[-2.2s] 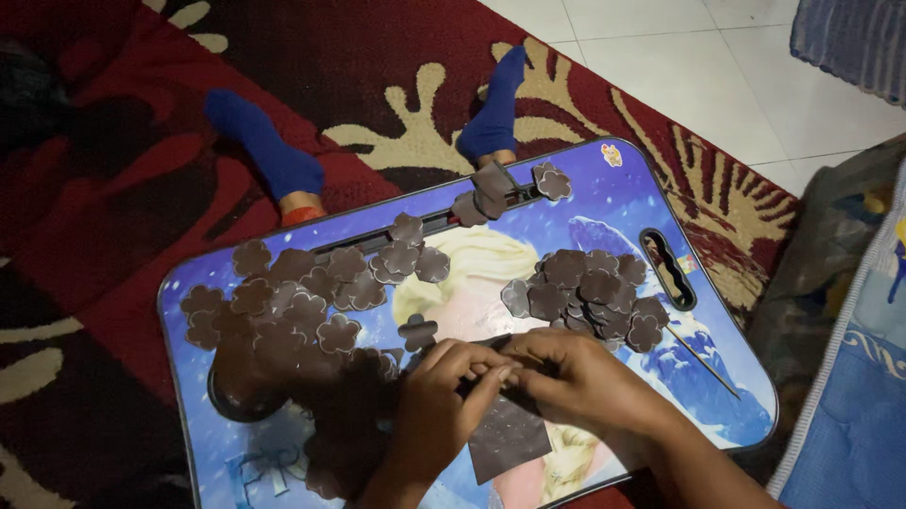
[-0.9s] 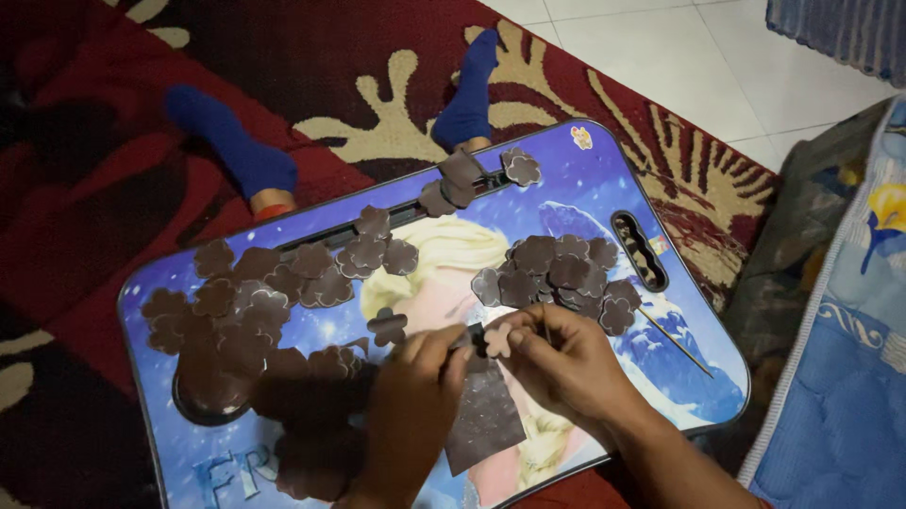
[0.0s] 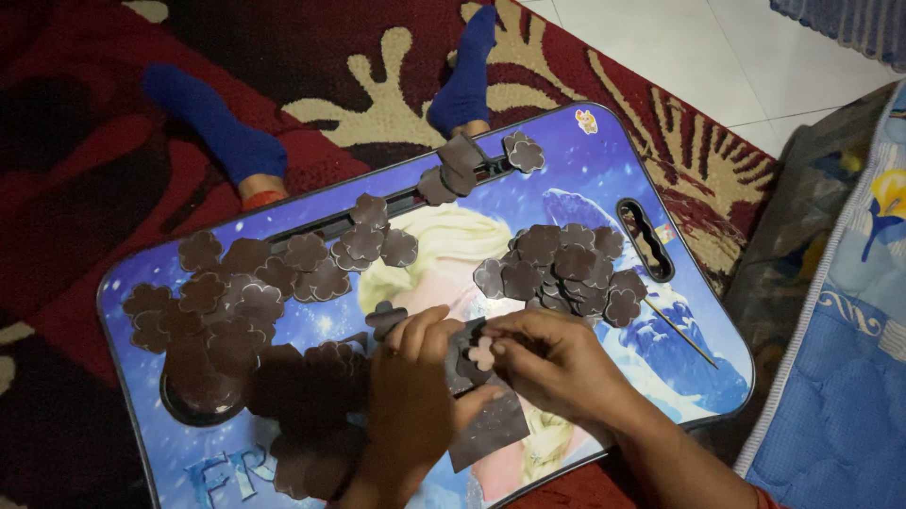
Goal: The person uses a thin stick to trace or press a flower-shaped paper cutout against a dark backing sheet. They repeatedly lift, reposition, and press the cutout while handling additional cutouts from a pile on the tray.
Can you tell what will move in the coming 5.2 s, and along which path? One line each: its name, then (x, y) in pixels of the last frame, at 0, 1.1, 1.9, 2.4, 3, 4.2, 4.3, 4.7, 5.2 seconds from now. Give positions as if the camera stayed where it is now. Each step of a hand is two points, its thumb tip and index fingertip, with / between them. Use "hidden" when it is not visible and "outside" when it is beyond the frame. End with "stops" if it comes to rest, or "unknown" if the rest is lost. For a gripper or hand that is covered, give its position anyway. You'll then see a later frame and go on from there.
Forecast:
thin wooden stick: hidden (482, 347) (485, 356) (512, 357) (501, 362) (496, 365) (495, 364) (495, 364) (509, 359)
pale pink flower template: (481, 353) (468, 366) (469, 373) (474, 371) stops
left hand: (494, 394)/(457, 326) (446, 385)/(449, 336) (462, 381)/(449, 365) (459, 389)/(448, 371) (454, 388)/(447, 368) (454, 391)/(445, 372) (454, 390)/(445, 371) (455, 389)/(446, 370) (462, 404)/(471, 375)
right hand: (499, 346)/(489, 335) (479, 359)/(472, 345) (482, 364)/(474, 345) (505, 384)/(497, 349) (495, 384)/(489, 350) (499, 380)/(487, 349) (499, 379)/(487, 348) (497, 379)/(485, 348) (572, 325)/(543, 333)

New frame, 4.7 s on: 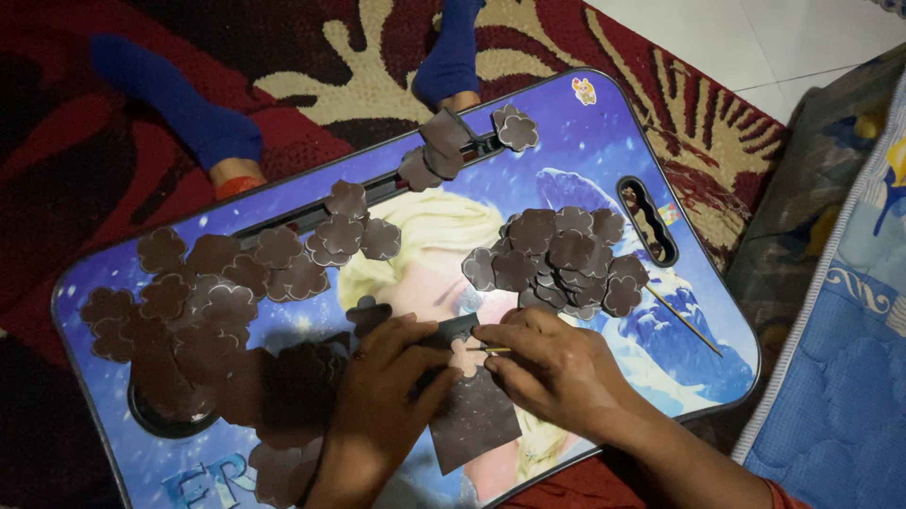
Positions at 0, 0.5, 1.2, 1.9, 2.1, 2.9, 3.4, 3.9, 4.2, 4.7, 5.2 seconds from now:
thin wooden stick: (491, 349) (506, 343) (525, 335) (511, 348) (510, 354) (498, 337) (491, 339) (490, 338) (496, 328) (501, 323) (508, 316)
left hand: (451, 375)/(441, 356) (458, 389)/(467, 360) (499, 391)/(483, 363) (513, 398)/(495, 376) (514, 401)/(495, 377) (513, 397)/(487, 380) (515, 402)/(487, 380) (513, 398)/(489, 389) (511, 399)/(486, 380) (515, 404)/(483, 372) (514, 410)/(485, 363)
right hand: (493, 364)/(480, 333) (569, 307)/(540, 316) (497, 344)/(485, 340) (479, 364)/(472, 356) (479, 369)/(473, 361) (477, 358)/(473, 356) (473, 357)/(471, 354) (472, 353)/(471, 352) (479, 342)/(471, 337) (483, 342)/(475, 337) (486, 330)/(478, 325)

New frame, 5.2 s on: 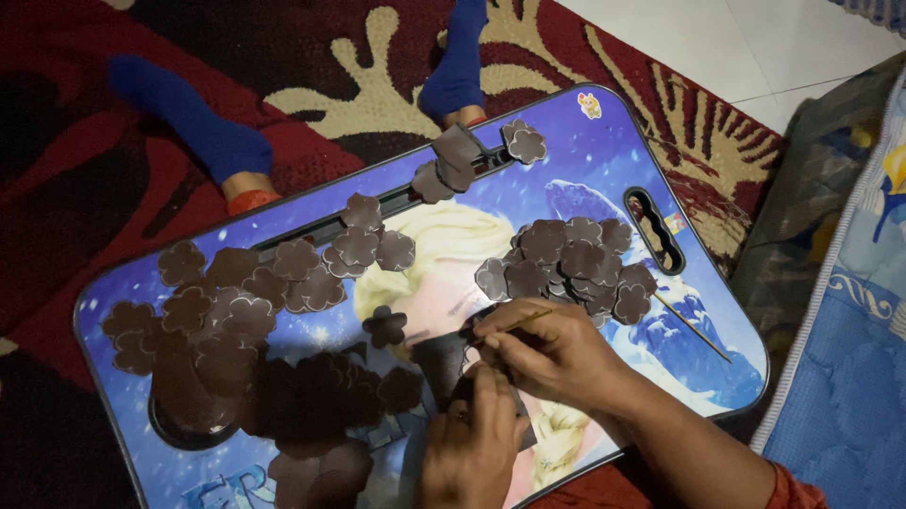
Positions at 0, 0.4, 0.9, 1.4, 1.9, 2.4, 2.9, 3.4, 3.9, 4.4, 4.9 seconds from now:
thin wooden stick: (515, 325) (516, 329) (526, 335) (538, 334) (542, 339) (544, 351) (546, 349) (542, 366) stops
left hand: (521, 420)/(491, 373) (521, 420)/(491, 371) (515, 426)/(493, 370) (474, 397)/(488, 366) (477, 385)/(480, 356) (483, 381)/(482, 357) stops
right hand: (493, 339)/(485, 335) (491, 345)/(482, 340) (505, 345)/(497, 340) (521, 342)/(509, 332) (519, 347)/(510, 339) (519, 356)/(512, 347) (522, 354)/(514, 347) (517, 372)/(515, 364) stops

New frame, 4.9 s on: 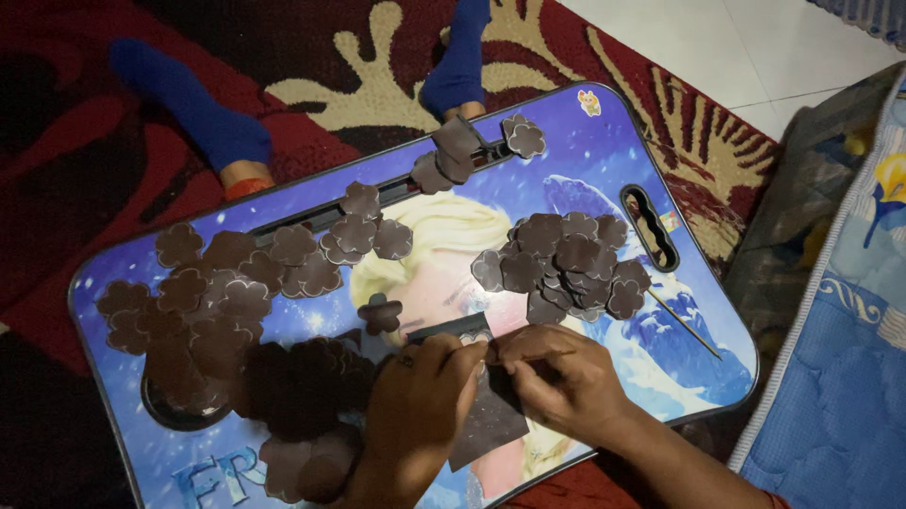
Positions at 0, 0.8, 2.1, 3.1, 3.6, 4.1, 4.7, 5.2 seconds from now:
thin wooden stick: (535, 356) (536, 358) (526, 357) (527, 362) (579, 320) (575, 324) (571, 366) (518, 340)
pale pink flower template: (477, 346) (475, 346) (477, 350) (477, 346) (479, 354) (456, 357) hidden hidden
left hand: (477, 370)/(478, 346) (478, 372)/(477, 349) (462, 378)/(469, 352) (459, 374)/(475, 347) (465, 373)/(479, 344) (466, 361)/(452, 341) (454, 361)/(451, 350) (498, 401)/(521, 372)
right hand: (514, 366)/(513, 355) (510, 365)/(508, 355) (497, 367)/(493, 360) (496, 368)/(494, 361) (553, 332)/(547, 321) (540, 326)/(516, 316) (518, 337)/(517, 326) (467, 305)/(452, 294)

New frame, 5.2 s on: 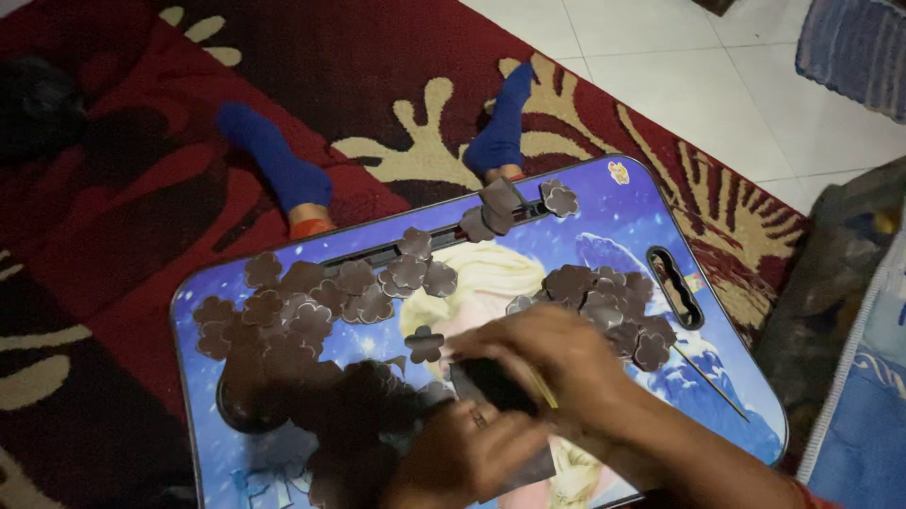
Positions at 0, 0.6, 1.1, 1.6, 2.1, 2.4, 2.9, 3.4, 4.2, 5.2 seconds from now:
thin wooden stick: (544, 387) (490, 344) (497, 332) (557, 276) (471, 411) (471, 390) (576, 344) (543, 374) (561, 354) (523, 386)
pale pink flower template: hidden hidden hidden hidden hidden hidden hidden hidden (503, 369) (482, 397)
small dark flower cutout: (423, 344) (424, 345) (437, 342) (477, 288) (524, 227) stops
dark brown paper cutout: hidden (440, 405) (440, 405) (440, 405) (429, 400) (425, 384) (493, 371) (489, 382) (482, 399) (471, 403)
left hand: (519, 452)/(544, 423) (546, 489)/(575, 465) (542, 504)/(565, 464) (525, 446)/(533, 425) (373, 374)/(362, 361) (386, 364)/(377, 347) (465, 375)/(465, 354) (481, 391)/(481, 364) (501, 436)/(474, 343) (484, 427)/(468, 338)
right hand: (495, 348)/(482, 337) (446, 340)/(440, 318) (460, 326)/(445, 324) (528, 252)/(521, 228) (446, 423)/(432, 404) (446, 404)/(434, 391) (532, 357)/(529, 354) (507, 380)/(501, 365) (525, 364)/(520, 353) (499, 411)/(480, 376)

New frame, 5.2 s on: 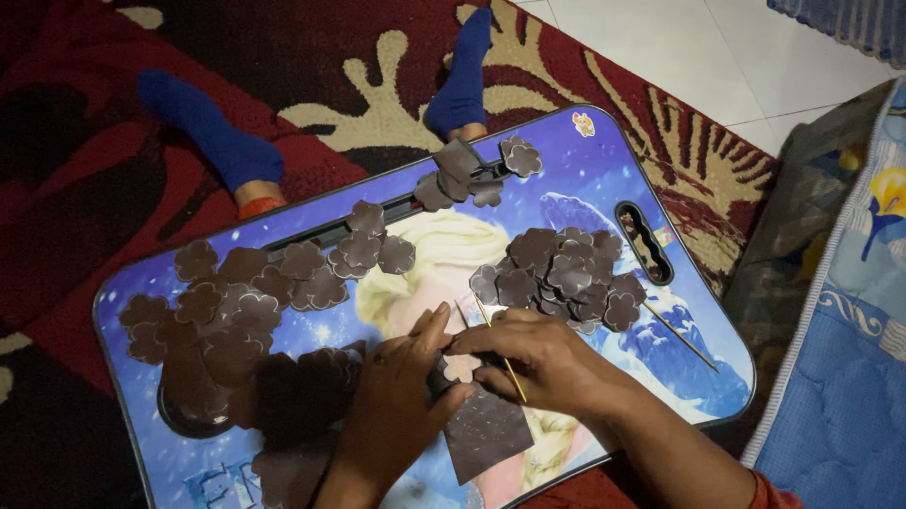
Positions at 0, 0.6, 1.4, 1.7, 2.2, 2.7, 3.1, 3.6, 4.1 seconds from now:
thin wooden stick: (501, 352) (504, 340) (500, 347) (502, 346) (516, 334) (508, 342) stops
right hand: (479, 378)/(457, 346) (474, 381)/(458, 335) (470, 385)/(457, 341) (471, 384)/(456, 341) (481, 364)/(468, 329) (477, 364)/(465, 335) (480, 365)/(466, 337) (479, 363)/(463, 336) (476, 365)/(467, 344)

